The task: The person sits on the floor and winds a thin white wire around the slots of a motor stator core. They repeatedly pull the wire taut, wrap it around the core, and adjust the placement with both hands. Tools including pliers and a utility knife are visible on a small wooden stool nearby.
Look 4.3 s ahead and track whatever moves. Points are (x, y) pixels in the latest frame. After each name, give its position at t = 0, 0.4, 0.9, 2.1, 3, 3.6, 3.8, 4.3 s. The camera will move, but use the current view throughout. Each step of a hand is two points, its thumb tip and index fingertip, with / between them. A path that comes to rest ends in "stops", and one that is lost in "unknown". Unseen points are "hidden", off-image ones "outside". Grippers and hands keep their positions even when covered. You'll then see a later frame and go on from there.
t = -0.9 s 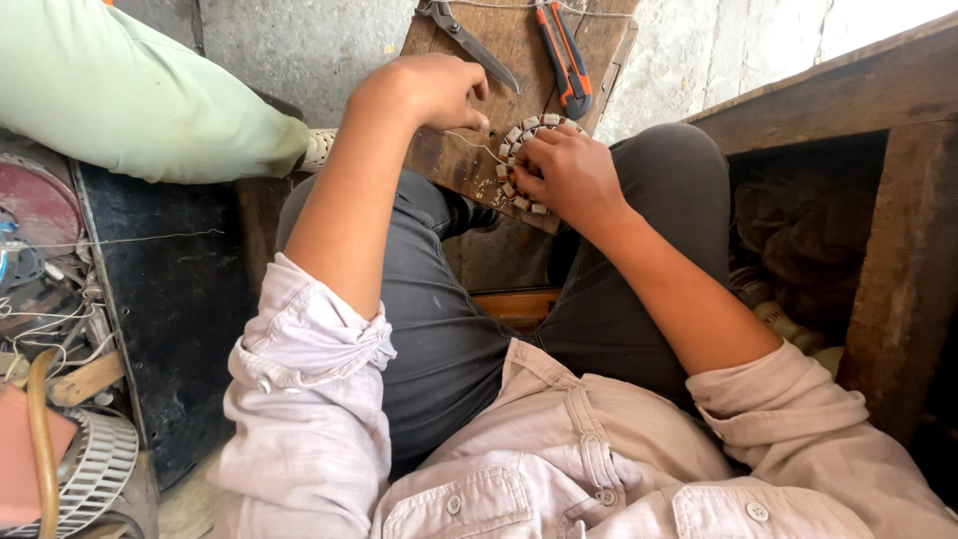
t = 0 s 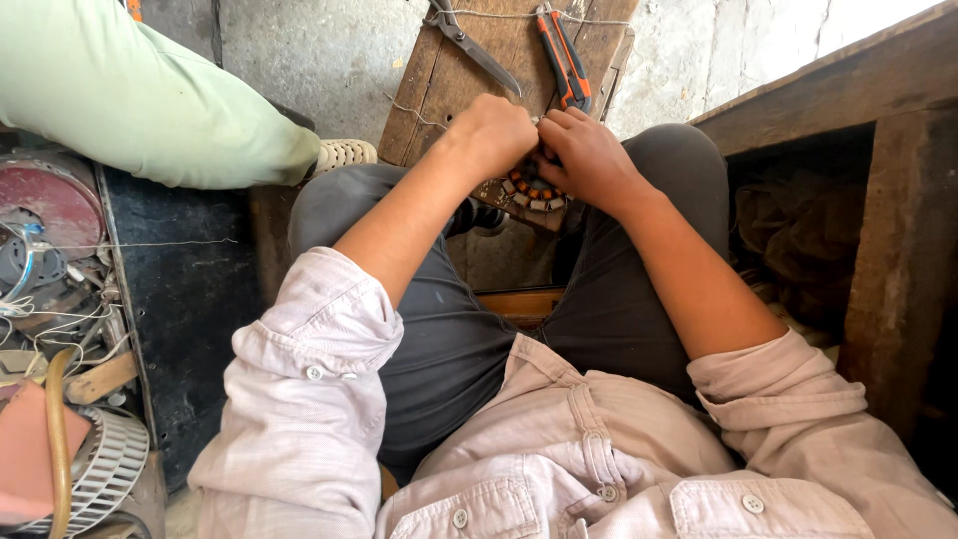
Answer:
thin white wire: (424, 121) (406, 111) (429, 111) (426, 108) (421, 106) (414, 105) (419, 108) (501, 125)
left hand: (508, 143)/(507, 146) (496, 159)/(496, 139) (502, 186)/(540, 117) (511, 168)/(517, 144) (510, 177)/(509, 132) (513, 145)/(507, 137) (511, 163)/(506, 123) (515, 105)/(504, 91)
right hand: (542, 163)/(552, 147) (553, 173)/(553, 164) (552, 164)/(556, 151) (548, 129)/(554, 120) (521, 132)/(525, 127) (522, 156)/(525, 145) (525, 142)/(532, 137) (520, 160)/(523, 139)

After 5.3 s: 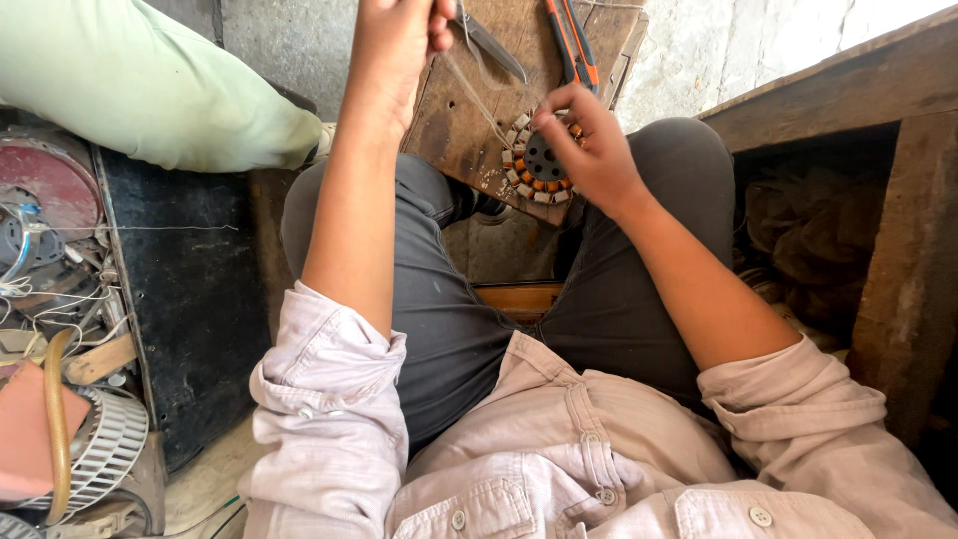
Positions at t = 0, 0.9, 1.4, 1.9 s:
thin white wire: (476, 97) hidden hidden (407, 115)
right hand: (541, 119)/(542, 117) (518, 167)/(522, 153) unknown

